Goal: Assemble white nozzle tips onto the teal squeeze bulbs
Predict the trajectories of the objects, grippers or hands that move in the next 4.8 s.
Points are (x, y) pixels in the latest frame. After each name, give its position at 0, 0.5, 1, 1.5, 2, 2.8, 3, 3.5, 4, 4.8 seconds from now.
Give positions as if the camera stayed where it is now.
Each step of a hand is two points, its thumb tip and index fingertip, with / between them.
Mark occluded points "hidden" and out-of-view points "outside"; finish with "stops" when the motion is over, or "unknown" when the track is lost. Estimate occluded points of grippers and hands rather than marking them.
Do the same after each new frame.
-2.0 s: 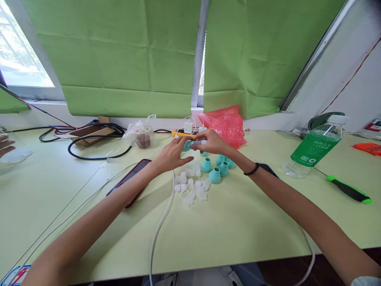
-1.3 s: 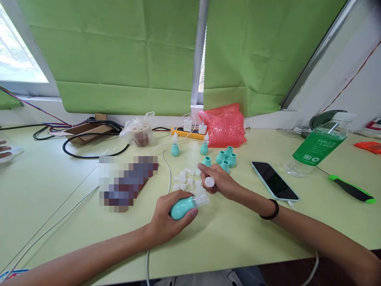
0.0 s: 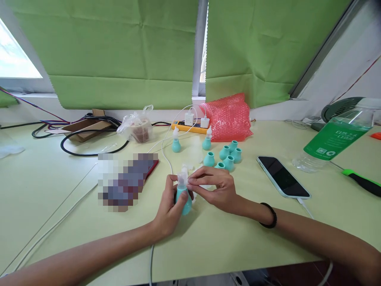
teal squeeze bulb: (184, 203) (191, 205) (190, 206) (189, 204) (188, 202) (184, 195) (185, 194) (189, 199) (194, 207) (193, 194)
clear plastic connector: (183, 180) (184, 185) (183, 188) (187, 187) (185, 182) (177, 176) (183, 178) (195, 188) (201, 198) hidden
left hand: (188, 189)/(185, 186) (191, 192)/(192, 184) (191, 196)/(192, 186) (195, 196)/(193, 185) (193, 189)/(192, 183) (187, 181)/(186, 179) (194, 186)/(191, 181) (198, 198)/(193, 205) (198, 208)/(198, 214) (198, 197)/(197, 190)
right hand: (190, 186)/(187, 188) (193, 191)/(191, 192) (194, 190)/(192, 193) (199, 188)/(198, 193) (198, 186)/(198, 189) (202, 179)/(201, 185) (201, 174)/(199, 177) (192, 183)/(195, 186) (189, 191)/(206, 199) (195, 173)/(204, 171)

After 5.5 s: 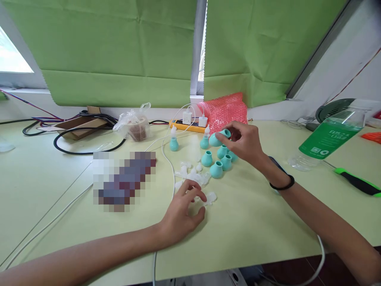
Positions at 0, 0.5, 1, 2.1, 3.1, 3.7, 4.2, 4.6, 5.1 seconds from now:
teal squeeze bulb: (218, 138) (215, 142) (211, 148) stops
teal squeeze bulb: (204, 144) (204, 144) (204, 144) (208, 215) (195, 221) (195, 205) (192, 212) (201, 210) (200, 208)
white nozzle tip: (207, 130) (207, 130) (207, 130) (198, 182) (207, 194) hidden hidden hidden hidden
clear plastic connector: (206, 136) (206, 136) (206, 136) (201, 194) (202, 203) (195, 191) (192, 187) (194, 193) (193, 193)
left hand: (201, 209)/(206, 203) (201, 215)/(211, 207) (203, 218)/(210, 211) (198, 194)/(199, 189) (209, 207)/(191, 216) (202, 195)/(201, 201) (193, 188)/(199, 192) (197, 197)/(197, 191) (197, 200)/(197, 193)
right hand: (218, 136)/(225, 137) (216, 141)/(218, 136) (212, 147)/(212, 143) (202, 197)/(208, 192) (204, 188)/(202, 189) (206, 173)/(203, 172) (204, 197)/(200, 184) (204, 198)/(199, 190) (205, 199)/(201, 194)

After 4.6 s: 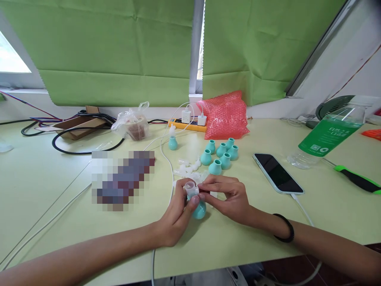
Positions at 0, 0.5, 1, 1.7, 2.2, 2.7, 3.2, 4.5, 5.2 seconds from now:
teal squeeze bulb: (198, 209) (197, 206) (192, 204) (197, 209) (197, 212) (195, 210) (195, 211) (187, 203) (197, 213)
clear plastic connector: (192, 191) (191, 192) (192, 195) (193, 195) (194, 196) (197, 197) (196, 196) (184, 183) (211, 208)
left hand: (195, 196)/(195, 190) (195, 199)/(195, 192) (195, 205)/(195, 193) (196, 203)/(196, 192) (197, 205)/(199, 194) (199, 203)/(201, 195) (199, 204)/(200, 196) (189, 185)/(187, 182) (211, 214)/(204, 214)
right hand: (201, 197)/(196, 189) (203, 198)/(198, 192) (201, 200)/(198, 196) (203, 198)/(198, 195) (204, 199)/(201, 197) (205, 199)/(204, 200) (206, 198)/(207, 201) (210, 181)/(207, 182) (200, 204)/(209, 207)

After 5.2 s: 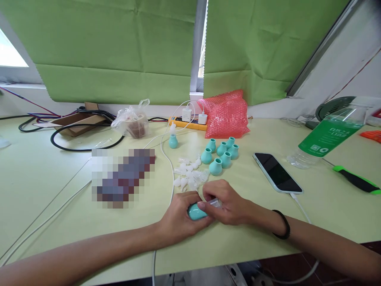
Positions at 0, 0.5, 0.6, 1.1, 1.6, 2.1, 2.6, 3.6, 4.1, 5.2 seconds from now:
teal squeeze bulb: (197, 211) (202, 217) (206, 232) (202, 209) (199, 206) (245, 171) (239, 171) (234, 169) (236, 170) (237, 171)
white nozzle tip: (173, 128) (173, 128) (173, 128) (173, 128) (173, 128) (173, 128) (173, 128) (173, 128) (173, 128) (191, 141)
clear plastic connector: (211, 206) (214, 213) (219, 199) hidden hidden hidden hidden hidden hidden hidden
left hand: (211, 212)/(205, 212) (221, 233)/(213, 223) (222, 243)/(213, 232) (213, 217)/(214, 200) (206, 217)/(203, 200) (210, 222)/(225, 213) (193, 197)/(204, 191) (196, 195)/(204, 173) (198, 192)/(206, 181) (191, 151)/(189, 137)
right hand: (202, 202)/(210, 205) (204, 189)/(215, 208) (208, 175)/(215, 197) (195, 162)/(208, 161) (200, 217)/(197, 202) (252, 164)/(250, 163) (235, 172)/(238, 166) (232, 171)/(232, 161) (237, 169)/(238, 157) (198, 156)/(201, 151)

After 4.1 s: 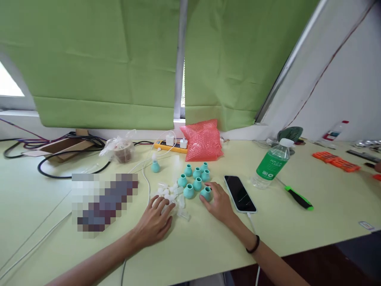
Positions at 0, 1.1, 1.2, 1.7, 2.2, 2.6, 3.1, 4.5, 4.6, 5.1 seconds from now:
teal squeeze bulb: (155, 167) hidden hidden (159, 203) (158, 209) (155, 215) (184, 218) stops
white nozzle tip: (154, 156) (170, 170) (173, 173) (170, 192) hidden hidden hidden hidden hidden hidden
clear plastic connector: (155, 160) hidden hidden (167, 194) (168, 195) (160, 199) (177, 201) stops
left hand: (171, 217)/(178, 207) (165, 184)/(164, 172) (166, 191)/(168, 179) (164, 210)/(165, 201) (164, 212)/(163, 198) (159, 214)/(148, 214) (165, 212)/(167, 219) (166, 212)/(168, 217) (166, 212)/(168, 217) (169, 215)/(169, 211)
right hand: (204, 195)/(205, 184) (167, 191)/(171, 184) (165, 190)/(169, 194) (163, 193)/(171, 207) (169, 196)/(176, 198) (165, 220)/(164, 206) (176, 214)/(172, 214) (176, 219)/(177, 218) stops

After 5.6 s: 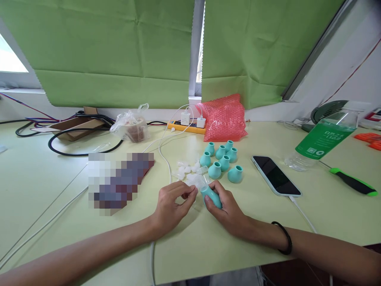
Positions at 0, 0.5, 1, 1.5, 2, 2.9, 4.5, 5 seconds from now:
teal squeeze bulb: (213, 198) (216, 194) (214, 199) (210, 228) (211, 213) (206, 141) (195, 148) (195, 148)
clear plastic connector: (200, 184) (204, 175) (198, 187) (196, 219) hidden hidden hidden hidden
left hand: (196, 192)/(197, 194) (186, 182)/(188, 186) (184, 175)/(189, 175) (206, 203)/(189, 225) (189, 174)/(185, 179) (200, 206)/(204, 179) (190, 193)/(197, 186) (190, 190)/(193, 184)
right hand: (205, 197)/(210, 197) (213, 186)/(213, 189) (203, 202)/(209, 202) (203, 236)/(199, 230) (203, 220)/(200, 214) (202, 144)/(201, 137) unknown

